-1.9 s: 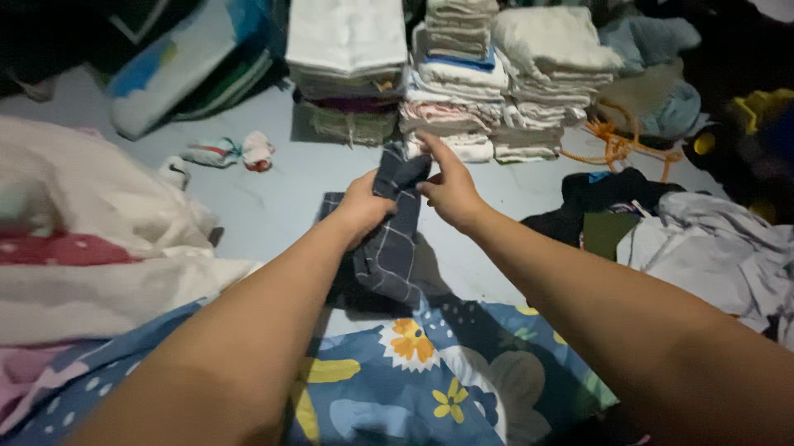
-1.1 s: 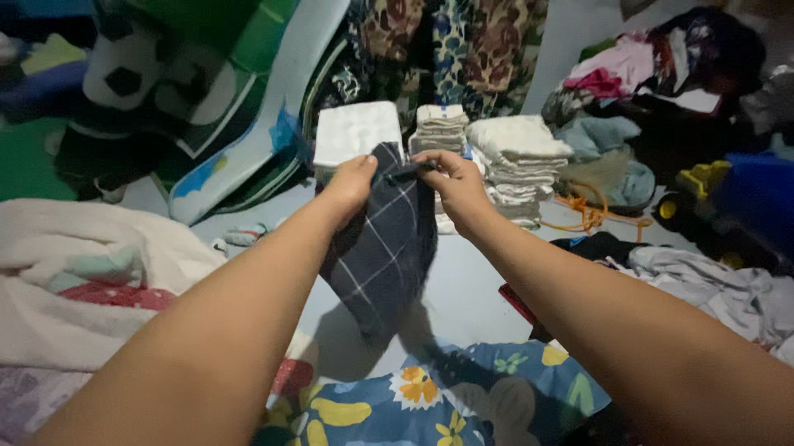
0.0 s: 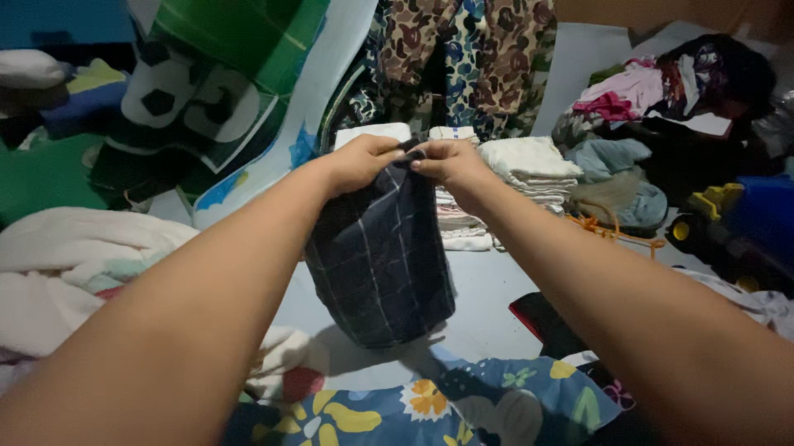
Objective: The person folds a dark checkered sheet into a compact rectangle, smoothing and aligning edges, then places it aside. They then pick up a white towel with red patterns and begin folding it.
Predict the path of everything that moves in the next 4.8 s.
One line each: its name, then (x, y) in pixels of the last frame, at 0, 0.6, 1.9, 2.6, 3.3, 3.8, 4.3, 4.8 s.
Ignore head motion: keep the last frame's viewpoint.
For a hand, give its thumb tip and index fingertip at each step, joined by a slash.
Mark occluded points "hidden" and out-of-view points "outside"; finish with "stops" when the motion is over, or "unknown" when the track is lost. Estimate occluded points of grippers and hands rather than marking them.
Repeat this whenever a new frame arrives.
dark checkered sheet: (382, 254) (404, 249) (403, 207) (396, 321) (397, 302) (397, 299) (392, 290) (395, 277)
left hand: (402, 157)/(406, 161) (325, 199)/(332, 205) (345, 177)/(357, 163) (338, 336)/(347, 337) (348, 266)/(372, 279) (366, 285)/(372, 288) (357, 269)/(365, 273) (346, 217)/(359, 225)
right hand: (415, 166)/(408, 159) (450, 167)/(446, 161) (455, 215)/(455, 201) (462, 331)/(455, 325) (441, 260)/(438, 262) (428, 299)/(427, 301) (437, 320)/(443, 318) (445, 247)/(437, 254)

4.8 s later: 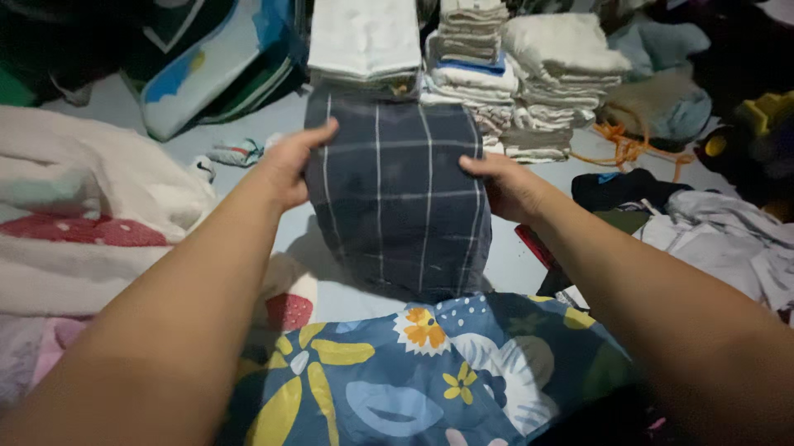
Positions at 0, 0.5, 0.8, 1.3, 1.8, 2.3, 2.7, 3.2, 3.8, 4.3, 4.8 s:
dark checkered sheet: (397, 196) (400, 207) (396, 208) (400, 219) (407, 217) (406, 141) (403, 236) (404, 244) (408, 221) (404, 232) (405, 238)
left hand: (334, 118)/(351, 128) (341, 143)/(356, 139) (333, 150)/(340, 133) (329, 149)/(338, 156) (354, 170)/(358, 163) (358, 101)/(357, 87) (352, 249)/(348, 237) (365, 257)/(367, 262) (367, 222)/(371, 209) (366, 258)/(369, 244) (366, 259)/(366, 247)
right hand: (461, 160)/(448, 168) (482, 118)/(459, 141) (467, 186)/(457, 143) (476, 192)/(458, 141) (472, 187)/(462, 171) (471, 119)/(483, 101) (454, 253)/(454, 263) (450, 251)/(459, 262) (451, 211)/(448, 205) (436, 219)/(443, 209) (453, 238)/(460, 223)

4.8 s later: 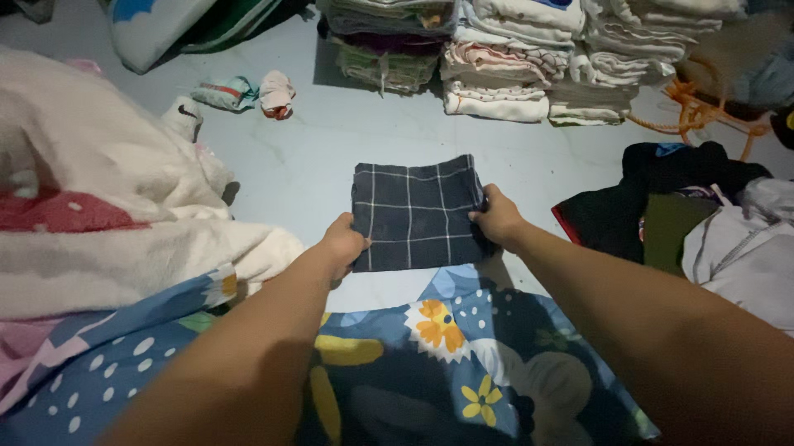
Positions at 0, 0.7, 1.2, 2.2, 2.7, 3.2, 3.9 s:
dark checkered sheet: (417, 216) (414, 226) (422, 223) (422, 223) (422, 223) (432, 226) (506, 165)
left hand: (370, 238)/(370, 223) (388, 232)/(379, 188) (418, 267)/(403, 216) (412, 270)/(391, 211) (389, 237)/(371, 185) (381, 232)/(378, 191) (456, 227)/(468, 188)
right hand: (472, 215)/(481, 197) (440, 231)/(447, 188) (408, 246)/(411, 210) (460, 239)/(466, 206) (458, 238)/(482, 187) (470, 221)/(473, 226) (502, 191)/(480, 218)

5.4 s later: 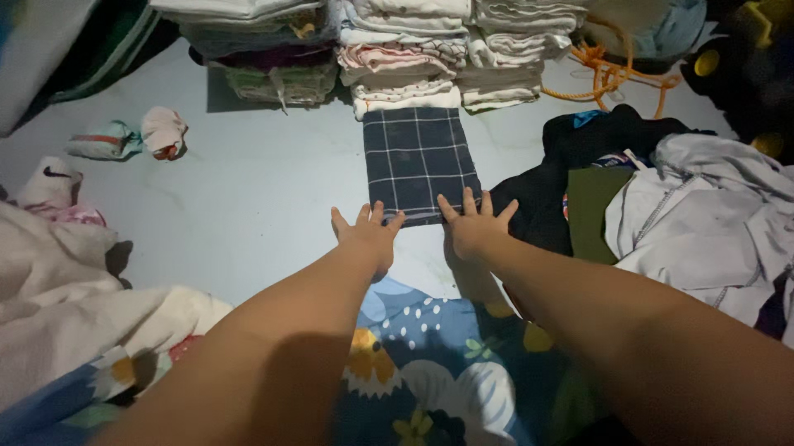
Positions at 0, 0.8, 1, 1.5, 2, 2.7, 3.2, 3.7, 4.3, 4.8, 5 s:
white towel with red strawberry patterns: (68, 310) (68, 310) (68, 310) (68, 310) (68, 310) outside outside (121, 206) (170, 230) stops
left hand: (365, 262)/(401, 213) (322, 274)/(335, 206) (299, 258)/(294, 198) (241, 270)/(205, 197) (19, 280)/outside outside outside outside (244, 181)/(280, 183) (252, 168)/(308, 173) (301, 193)/(300, 187)
right hand: (451, 229)/(438, 197) (393, 214)/(368, 178) (345, 223)/(320, 178) (260, 258)/(202, 199) (63, 309)/outside outside (53, 271)/(28, 277) (317, 156)/(291, 153) (260, 212)/(281, 215) (282, 209)/(300, 174) (322, 213)/(295, 179)

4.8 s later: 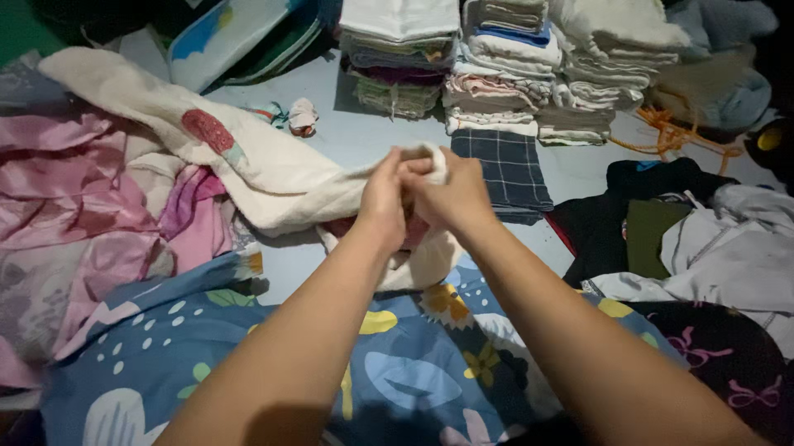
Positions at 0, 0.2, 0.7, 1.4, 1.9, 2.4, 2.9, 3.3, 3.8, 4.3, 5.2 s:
white towel with red strawberry patterns: (304, 192) (305, 192) (308, 196) (313, 200) (314, 194) (408, 210) (424, 228) (426, 226) (426, 217) (417, 232) (425, 227)
left hand: (391, 151)/(427, 162) (422, 173)/(422, 169) (424, 158)/(432, 140) (441, 162)/(431, 153) (426, 147)/(412, 134) (454, 169)/(426, 168) (464, 164)/(453, 153) (463, 169)/(450, 149) (431, 176)/(419, 164) (468, 149)/(463, 127) (356, 152)/(353, 145)
right hand: (410, 180)/(423, 161) (436, 189)/(419, 163) (435, 153)/(437, 156) (468, 189)/(469, 180) (514, 173)/(517, 168) (561, 112)/(559, 104) (463, 170)/(458, 129) (506, 135)/(508, 131) (615, 112)/(623, 110) (471, 166)/(465, 146) (522, 139)/(543, 100)

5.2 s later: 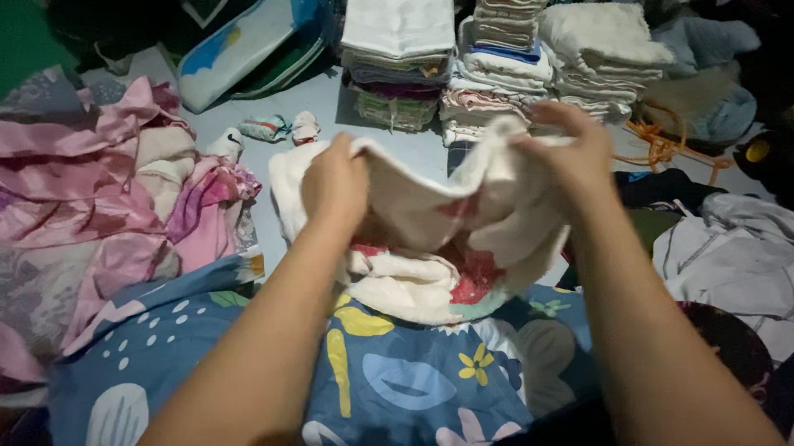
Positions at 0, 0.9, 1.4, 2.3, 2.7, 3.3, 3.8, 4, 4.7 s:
white towel with red strawberry patterns: (422, 229) (417, 227) (413, 234) (414, 237) (416, 240) (421, 244) (424, 245) (426, 246) (432, 239)
left hand: (355, 155)/(352, 148) (406, 158)/(395, 151) (413, 149)/(418, 132) (407, 155)/(400, 137) (414, 154)/(403, 139) (429, 192)/(419, 163) (429, 188)/(424, 179) (432, 179)/(430, 172) (436, 207)/(426, 198)
right hand: (512, 143)/(531, 106) (457, 157)/(474, 127) (435, 194)/(430, 154) (432, 176)/(430, 159) (434, 163)/(441, 155) (454, 170)/(448, 138) (438, 162)/(441, 141) (437, 169)/(436, 144) (497, 129)/(497, 115)

